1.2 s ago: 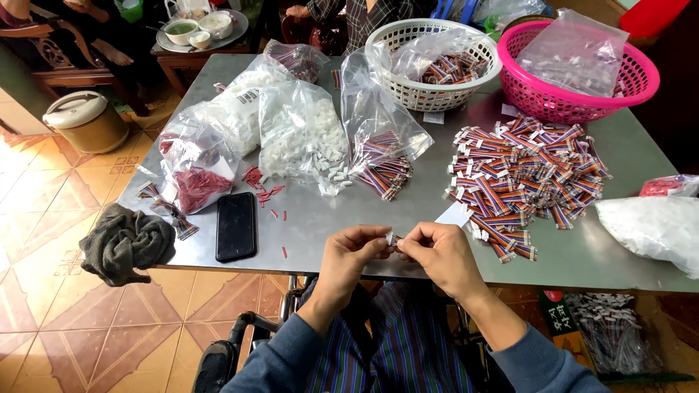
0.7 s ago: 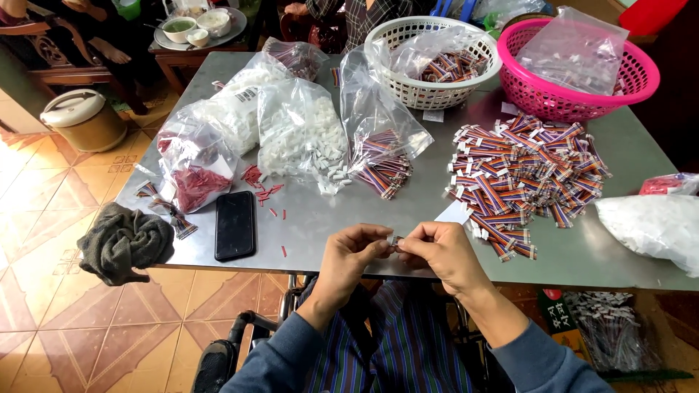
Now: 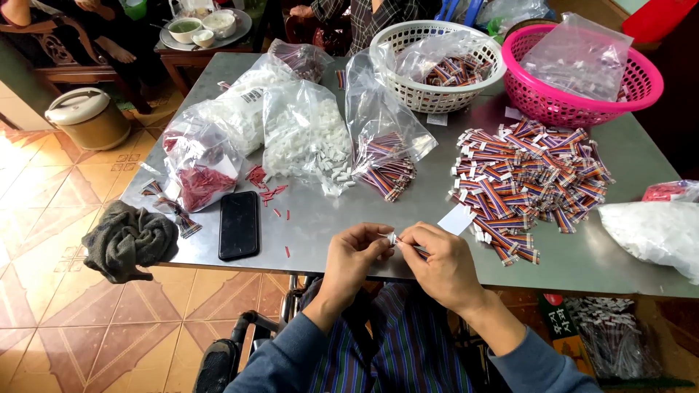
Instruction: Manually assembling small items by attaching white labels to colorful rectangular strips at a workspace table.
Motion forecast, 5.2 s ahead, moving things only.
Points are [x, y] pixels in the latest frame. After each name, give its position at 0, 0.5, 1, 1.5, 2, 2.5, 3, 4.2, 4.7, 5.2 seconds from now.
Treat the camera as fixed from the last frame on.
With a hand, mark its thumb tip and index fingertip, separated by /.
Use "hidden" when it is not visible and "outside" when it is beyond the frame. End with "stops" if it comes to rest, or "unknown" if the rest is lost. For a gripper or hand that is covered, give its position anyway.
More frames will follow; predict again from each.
multicolored ribbon wire strip: [411, 246] [403, 238] [402, 239] [400, 239] [402, 239] [400, 241] [399, 241] [394, 240] [399, 244] [399, 247]
left hand: [388, 242]/[392, 230] [387, 242]/[393, 230] [388, 242]/[393, 232] [388, 241]/[395, 230] [388, 242]/[393, 230] [386, 242]/[392, 231] [388, 243]/[394, 232] [390, 232]/[391, 244] [378, 226]/[383, 243] [386, 229]/[387, 245]
right hand: [402, 241]/[404, 255] [398, 240]/[397, 247] [398, 242]/[398, 244] [398, 241]/[399, 243] [397, 242]/[399, 249] [399, 239]/[400, 245] [399, 240]/[397, 246] [392, 240]/[387, 247] [396, 234]/[392, 243] [397, 236]/[396, 248]

